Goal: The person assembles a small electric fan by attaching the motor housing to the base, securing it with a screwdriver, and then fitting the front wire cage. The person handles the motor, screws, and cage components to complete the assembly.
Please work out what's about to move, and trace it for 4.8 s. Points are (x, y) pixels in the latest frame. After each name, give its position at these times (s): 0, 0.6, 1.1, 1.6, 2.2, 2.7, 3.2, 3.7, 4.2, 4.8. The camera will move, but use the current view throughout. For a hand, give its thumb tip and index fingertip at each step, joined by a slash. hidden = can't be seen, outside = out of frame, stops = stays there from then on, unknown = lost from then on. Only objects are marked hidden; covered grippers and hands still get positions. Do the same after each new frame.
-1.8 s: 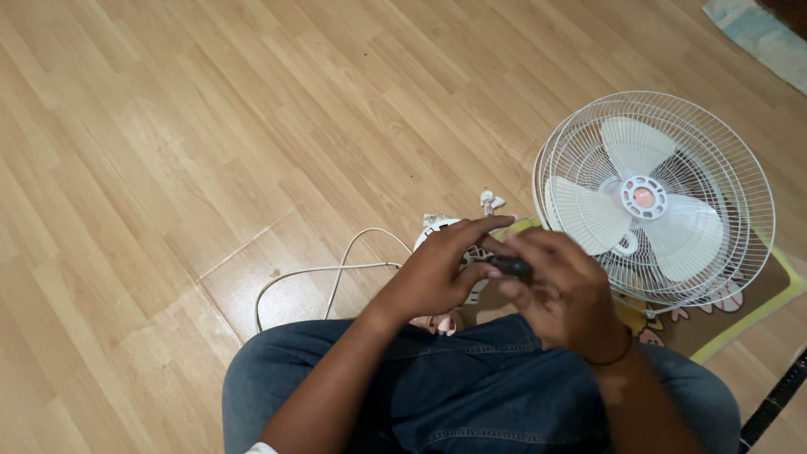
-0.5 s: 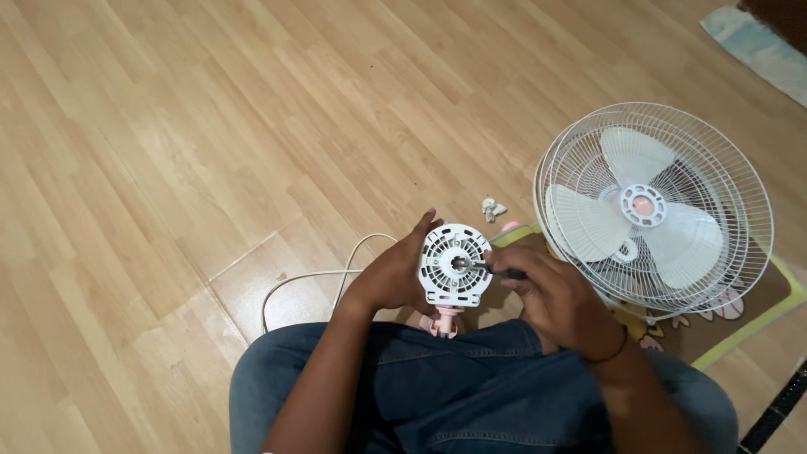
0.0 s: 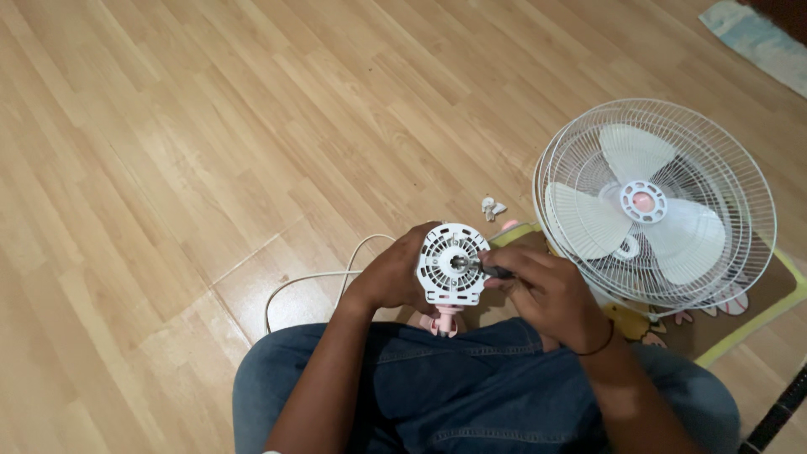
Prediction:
black-handled screwdriver: (489, 269) (509, 240) (479, 230) (479, 233) (467, 235) (474, 230) (469, 239) (470, 243) (470, 238) (474, 236)
left hand: (438, 311)/(444, 226) (448, 303)/(441, 219) (440, 275)/(457, 230) (436, 263)/(457, 236) (439, 261)/(456, 238) (473, 253)/(466, 216) (467, 258)/(473, 226) (470, 261)/(484, 203) (473, 255)/(483, 196) (464, 246)/(478, 190)
right hand: (506, 278)/(487, 260) (519, 241)/(533, 219) (475, 237)/(485, 214) (479, 240)/(488, 216) (478, 243)/(468, 214) (469, 236)/(477, 207) (463, 253)/(476, 223) (460, 255)/(465, 227) (454, 251)/(467, 220) (468, 250)/(465, 220)

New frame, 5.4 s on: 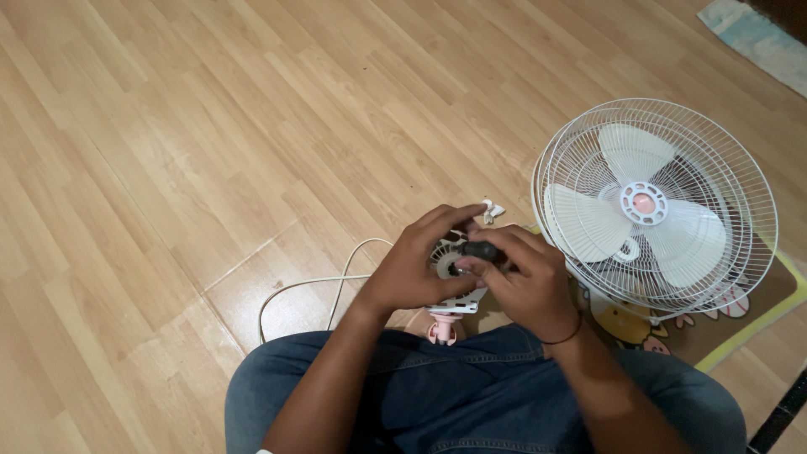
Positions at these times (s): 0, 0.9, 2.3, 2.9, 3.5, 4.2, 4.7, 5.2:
black-handled screwdriver: (475, 250) (466, 247) (477, 240) (488, 241) (483, 296) (479, 296) (465, 300) (463, 294)
left hand: (474, 272)/(484, 207) (470, 262)/(470, 193) (445, 236)/(449, 220) (438, 236)/(429, 214) (445, 323)/(424, 237) (452, 318)/(426, 227) (456, 315)/(431, 228) (460, 304)/(470, 276)
right hand: (459, 259)/(470, 231) (467, 255)/(469, 228) (472, 242)/(476, 226) (484, 245)/(491, 224) (475, 303)/(483, 279) (476, 301)/(487, 284) (462, 319)/(461, 291) (490, 303)/(464, 279)

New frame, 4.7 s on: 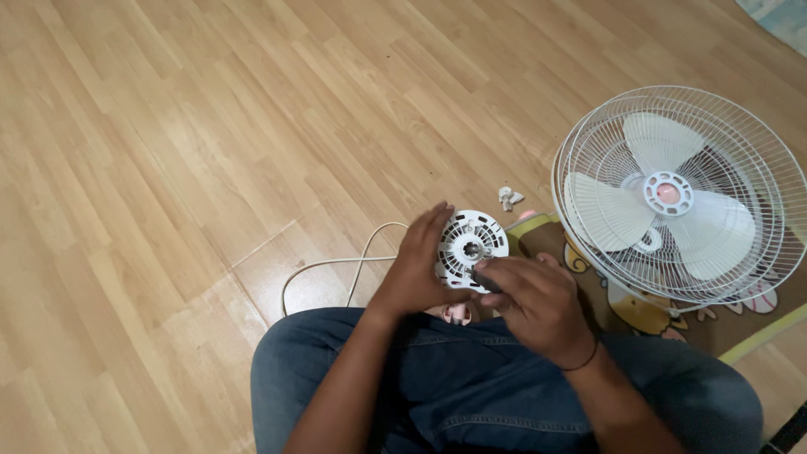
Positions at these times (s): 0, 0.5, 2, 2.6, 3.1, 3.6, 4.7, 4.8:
left hand: (473, 296)/(451, 209) (478, 283)/(489, 255) (479, 290)/(483, 223) (474, 285)/(477, 208) (465, 301)/(459, 212) (478, 297)/(441, 210) stops
right hand: (479, 296)/(480, 268) (508, 281)/(483, 256) (475, 288)/(485, 257) (481, 310)/(478, 250) (503, 285)/(476, 259) (502, 286)/(479, 269) (487, 284)/(472, 269) (483, 277)/(476, 261)

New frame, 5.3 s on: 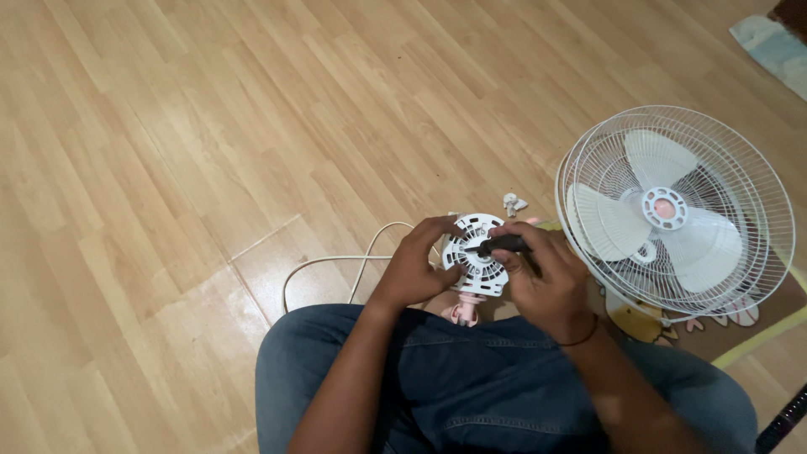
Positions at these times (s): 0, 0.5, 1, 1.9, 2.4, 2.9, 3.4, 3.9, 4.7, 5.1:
black-handled screwdriver: (496, 246) (487, 246) (488, 247) (487, 249) (474, 251) (474, 245) (475, 246) (474, 250) (460, 247) (469, 251)
left hand: (463, 271)/(460, 232) (461, 262)/(458, 240) (460, 261)/(460, 242) (460, 261)/(460, 242) (462, 263)/(463, 236) (471, 252)/(484, 229) (466, 258)/(470, 232) (474, 267)/(484, 217) (468, 258)/(467, 189) (465, 260)/(476, 204)
right hand: (496, 247)/(507, 227) (487, 251)/(495, 227) (487, 252)/(497, 226) (486, 254)/(495, 228) (477, 261)/(474, 233) (479, 253)/(473, 228) (484, 262)/(480, 237) (484, 262)/(476, 242) (470, 267)/(460, 243) (469, 272)/(459, 238)

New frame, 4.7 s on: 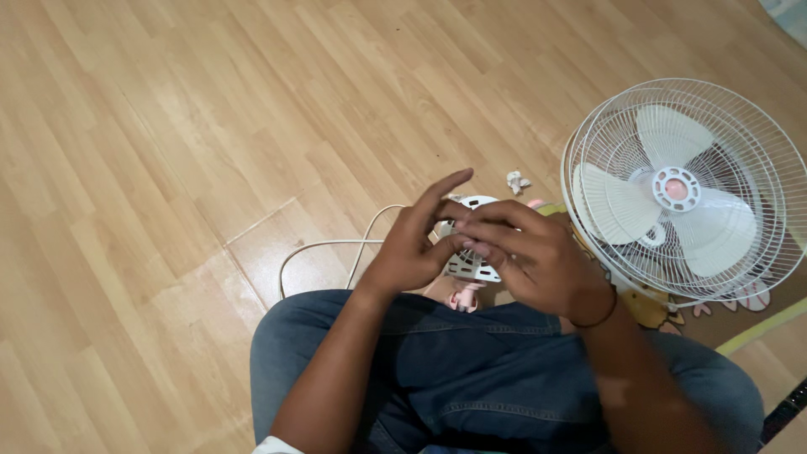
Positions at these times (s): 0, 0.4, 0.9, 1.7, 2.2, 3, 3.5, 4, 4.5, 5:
black-handled screwdriver: (463, 232) (473, 236) (472, 232) (466, 237) (468, 230) (462, 237) (465, 236) (491, 237) (520, 239) (525, 245)
left hand: (471, 243)/(471, 170) (468, 245)/(480, 186) (470, 238)/(468, 177) (461, 246)/(463, 177) (467, 238)/(466, 183) (462, 250)/(450, 207) (459, 245)/(448, 207) (455, 240)/(450, 206) (465, 238)/(449, 214) (459, 236)/(448, 214)
right hand: (473, 253)/(463, 228) (473, 259)/(462, 222) (473, 252)/(467, 212) (478, 237)/(454, 222) (501, 245)/(457, 206) (471, 254)/(447, 231) (491, 242)/(460, 221) (468, 264)/(469, 257) (533, 256)/(543, 245) (540, 261)/(545, 244)

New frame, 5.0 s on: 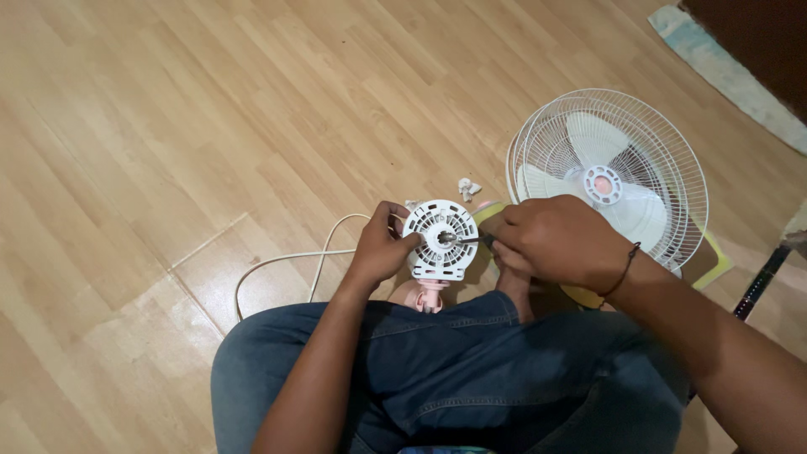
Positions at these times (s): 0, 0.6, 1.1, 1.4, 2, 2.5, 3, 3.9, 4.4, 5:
black-handled screwdriver: (484, 238) (483, 236) (528, 229) (485, 230) stops
left hand: (420, 238)/(408, 217) (418, 238)/(407, 217) (408, 222)/(407, 220) (404, 222)/(404, 228) (407, 226)/(405, 230) (405, 228)/(404, 231) (403, 227)/(405, 229) (399, 228)/(403, 228) (402, 222)/(401, 228) (403, 221)/(402, 227)
right hand: (498, 252)/(502, 237) (492, 246)/(501, 236) (509, 232)/(508, 229) (473, 236)/(480, 240) (469, 236)/(480, 242) stops

